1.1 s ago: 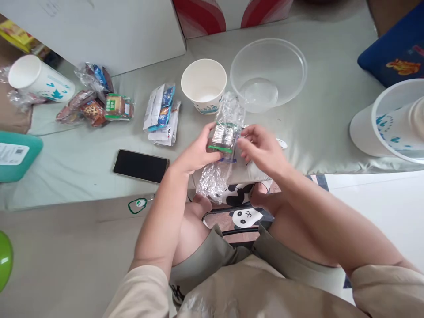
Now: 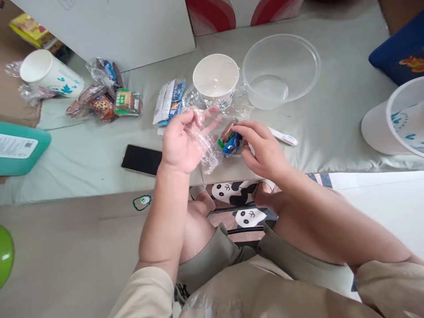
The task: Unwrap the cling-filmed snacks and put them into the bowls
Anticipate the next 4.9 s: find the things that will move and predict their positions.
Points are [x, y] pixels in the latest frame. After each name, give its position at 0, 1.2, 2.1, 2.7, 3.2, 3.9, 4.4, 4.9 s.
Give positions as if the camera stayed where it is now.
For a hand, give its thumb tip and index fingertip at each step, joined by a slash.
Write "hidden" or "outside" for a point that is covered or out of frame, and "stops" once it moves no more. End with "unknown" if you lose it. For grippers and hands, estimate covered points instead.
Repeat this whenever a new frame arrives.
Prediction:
bunch of small green, brown and blue snack packets: [231, 141] [226, 144] [228, 139] [285, 116] [271, 85] stops
clear cling film sheet: [205, 133] [175, 101] [130, 101] [159, 118] [188, 111] [242, 152] [233, 163] [229, 158]
left hand: [198, 111]/[196, 127] [147, 88]/[178, 79] [53, 97]/[62, 62] [114, 94]/[127, 108] [158, 96]/[173, 119] [196, 138]/[196, 135] [184, 123]/[181, 130] [201, 146]/[189, 149]
right hand: [246, 148]/[227, 133] [236, 144]/[238, 121] [233, 141]/[242, 117] [279, 125]/[319, 75] [304, 79]/[330, 23] [265, 117]/[266, 128] [275, 128]/[273, 135] [284, 122]/[279, 117]

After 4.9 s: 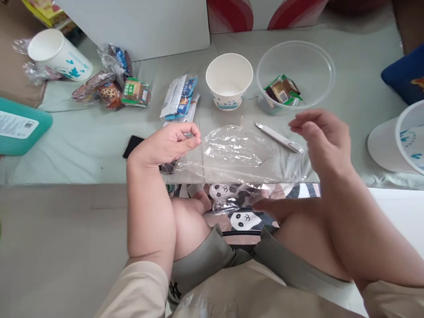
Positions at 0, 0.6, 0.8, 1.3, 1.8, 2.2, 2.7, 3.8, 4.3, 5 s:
clear cling film sheet: [235, 159] [221, 168] [221, 156] [238, 147] [235, 134] [249, 123] [253, 138] [239, 158] [243, 153] [240, 142]
left hand: [208, 144]/[196, 146] [211, 159]/[198, 158] [196, 135]/[186, 142] [196, 134]/[181, 141] [171, 97]/[175, 110] [143, 86]/[181, 112] [188, 116]/[196, 136] [178, 162]/[181, 149] [181, 166]/[186, 135] [191, 141]/[185, 111]
right hand: [294, 128]/[289, 123] [237, 143]/[235, 142] [252, 124]/[257, 128] [292, 105]/[290, 105] [272, 130]/[287, 100] [304, 113]/[317, 94] [316, 111]/[327, 96] [304, 145]/[327, 108] [341, 144]/[368, 120] [284, 144]/[301, 104]

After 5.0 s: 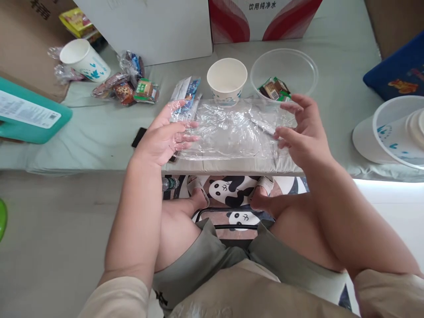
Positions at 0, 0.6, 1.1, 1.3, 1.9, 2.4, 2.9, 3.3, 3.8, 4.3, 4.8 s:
clear cling film sheet: [233, 130] [226, 131] [217, 170] [204, 154] [237, 131] [243, 125] [241, 136] [243, 136] [241, 139] [236, 128] [240, 126]
left hand: [190, 127]/[187, 103] [193, 142]/[181, 100] [189, 181]/[217, 135] [171, 151]/[176, 94] [226, 129]/[221, 136] [232, 138]/[227, 135] [230, 143]/[234, 125] [231, 133]/[227, 113] [220, 117]/[224, 128] [224, 137]/[226, 132] [228, 137]/[225, 136]
right hand: [272, 132]/[285, 98] [280, 139]/[280, 111] [225, 178]/[208, 133] [225, 169]/[232, 165] [254, 129]/[261, 134] [252, 139]/[258, 141] [256, 139]/[258, 138] [258, 133]/[261, 125] [259, 131]/[266, 117] [246, 136]/[250, 139] [250, 130]/[249, 132]

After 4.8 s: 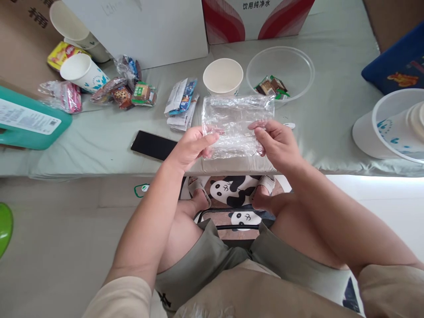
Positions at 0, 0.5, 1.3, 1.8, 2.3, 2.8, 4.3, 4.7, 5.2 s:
clear cling film sheet: [237, 126] [238, 128] [237, 142] [234, 156] [227, 137] [240, 146] [252, 112] [216, 81] [222, 86]
left hand: [225, 138]/[223, 136] [221, 137]/[224, 129] [214, 128]/[215, 142] [225, 154]/[233, 137] [214, 121]/[205, 107] [239, 149]/[234, 155] [223, 117]/[220, 113] [201, 103]/[202, 110] [175, 99]/[175, 107]
right hand: [247, 129]/[247, 132] [251, 131]/[247, 125] [259, 130]/[254, 141] [231, 165]/[230, 155] [230, 164]/[235, 163] unknown

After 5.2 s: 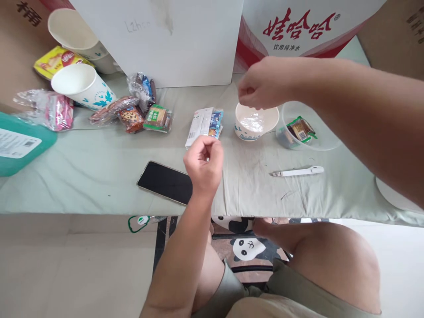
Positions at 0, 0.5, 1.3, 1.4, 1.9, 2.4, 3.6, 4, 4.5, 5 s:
bunch of flat blue snack packets: [205, 125] [209, 127] [279, 133] [294, 155] [277, 179] [255, 159] [258, 158] [254, 154] [241, 141] [248, 159]
clear cling film sheet: [205, 125] [209, 127] [282, 129] [299, 151] [279, 175] [255, 157] [259, 155] [254, 152] [241, 141] [248, 159]
white utility knife: [297, 171] [297, 171] [297, 171] [298, 171] [302, 172] [305, 172] [299, 175] [283, 179] [273, 179] [307, 170]
left hand: [218, 141]/[218, 150] [176, 143]/[178, 153] [249, 161]/[233, 156] [261, 168]/[242, 165] [286, 187]/[283, 179] [262, 164]/[241, 137] [254, 177]/[259, 167] [255, 178]/[257, 170] [251, 164]/[232, 155] [246, 168]/[245, 165]
right hand: [239, 105]/[239, 105] [216, 155]/[191, 149] [309, 135]/[300, 103] [320, 157]/[317, 133] [311, 166]/[303, 156] [302, 172]/[298, 170] [299, 161]/[285, 166] [273, 167]/[277, 179] [266, 179]/[275, 187] [285, 170]/[283, 162]

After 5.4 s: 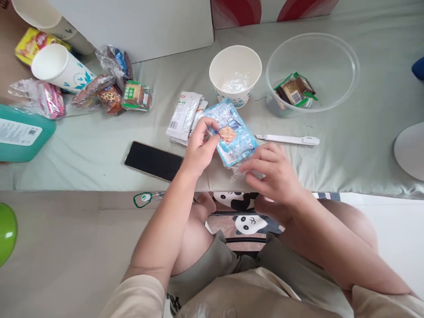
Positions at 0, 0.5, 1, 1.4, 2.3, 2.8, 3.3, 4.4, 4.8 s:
bunch of flat blue snack packets: [229, 133] [243, 164] [245, 163] [251, 160] [252, 159] [255, 159] [256, 162] [256, 164] [258, 166]
clear cling film sheet: [231, 141] [235, 180] [245, 161] [254, 158] [225, 158] [231, 160] hidden [226, 166] [225, 178]
left hand: [222, 138]/[219, 131] [241, 159]/[238, 136] [235, 162]/[241, 141] [243, 157]/[248, 139] [204, 163]/[209, 153] [234, 144]/[236, 143] unknown
right hand: [245, 170]/[237, 173] [261, 149]/[258, 147] [279, 124]/[285, 120] [267, 144]/[269, 129] [260, 166]/[241, 160] [256, 172]/[250, 174] [267, 162]/[266, 156] [268, 182]/[273, 185] [277, 173]/[283, 178]

